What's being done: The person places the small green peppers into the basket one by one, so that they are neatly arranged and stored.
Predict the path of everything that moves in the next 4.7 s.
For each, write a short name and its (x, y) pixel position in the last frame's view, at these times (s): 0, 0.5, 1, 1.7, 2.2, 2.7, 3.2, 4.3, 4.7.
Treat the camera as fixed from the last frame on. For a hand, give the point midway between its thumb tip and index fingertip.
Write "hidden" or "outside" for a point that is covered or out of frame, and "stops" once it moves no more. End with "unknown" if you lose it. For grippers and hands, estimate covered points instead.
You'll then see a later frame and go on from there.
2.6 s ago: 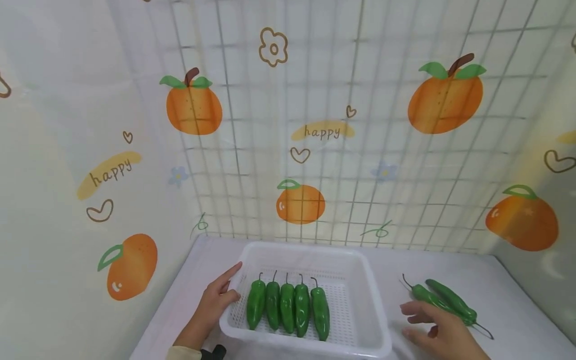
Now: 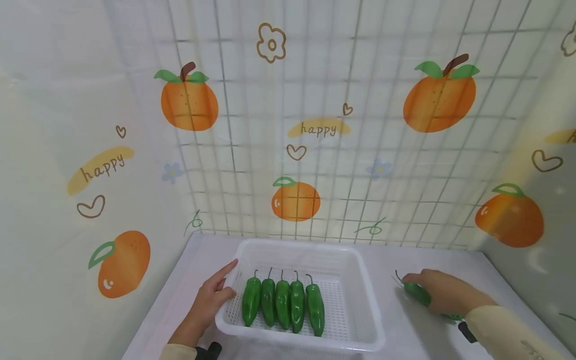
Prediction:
small green pepper: (422, 296) (418, 294) (420, 295) (411, 298) (404, 295) (393, 278) (367, 270) (301, 271) (288, 274)
right hand: (429, 292) (426, 290) (426, 287) (413, 281) (410, 277) (401, 261) (378, 252) (318, 254) (306, 257)

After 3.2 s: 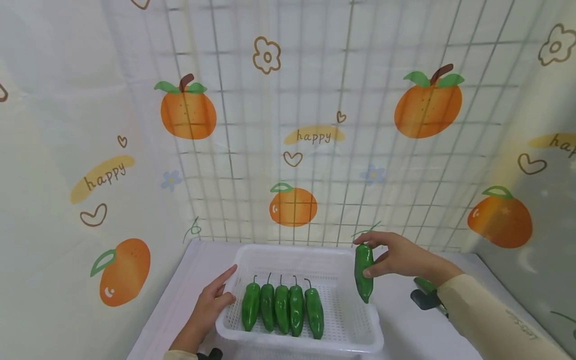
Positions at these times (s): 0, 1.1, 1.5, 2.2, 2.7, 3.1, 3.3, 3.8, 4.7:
small green pepper: (364, 272) (299, 274) (287, 278) (287, 289) (290, 296) (292, 298) (292, 299) (293, 300) (294, 304)
right hand: (374, 255) (316, 258) (304, 261) (300, 271) (304, 279) (305, 281) (306, 282) (307, 283) (310, 287)

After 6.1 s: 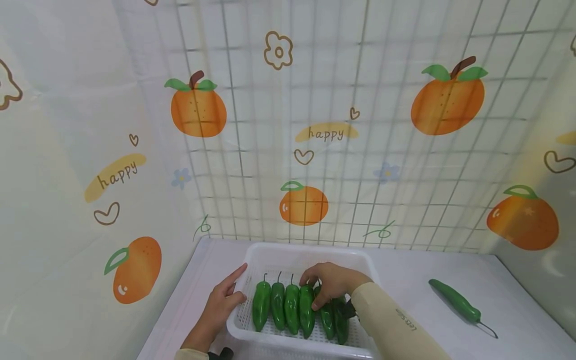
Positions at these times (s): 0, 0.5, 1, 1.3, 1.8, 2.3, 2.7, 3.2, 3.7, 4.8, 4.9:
right hand: (324, 291) (323, 292) (324, 291) (327, 283) (360, 270) (420, 278) (452, 282) (457, 280) (454, 287) (447, 293) (447, 294)

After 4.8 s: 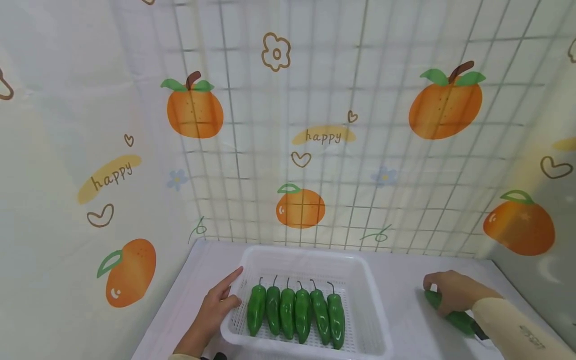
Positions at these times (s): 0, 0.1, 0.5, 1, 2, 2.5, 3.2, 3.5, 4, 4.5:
small green pepper: (452, 313) (452, 313) (449, 314) (426, 308) (367, 281) (335, 272) (300, 278) (289, 279) (293, 290) (295, 292)
right hand: (443, 298) (443, 299) (439, 295) (421, 285) (377, 256) (351, 251) (318, 255) (308, 257) (310, 269) (312, 270)

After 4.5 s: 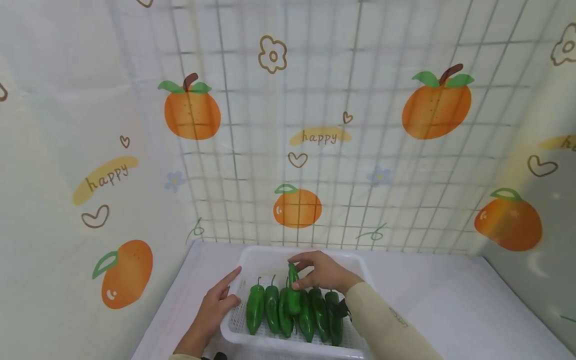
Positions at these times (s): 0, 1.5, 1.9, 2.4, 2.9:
small green pepper: (293, 290) (300, 305) (300, 306) (300, 310) (301, 311)
right hand: (309, 269) (314, 284) (316, 286) stops

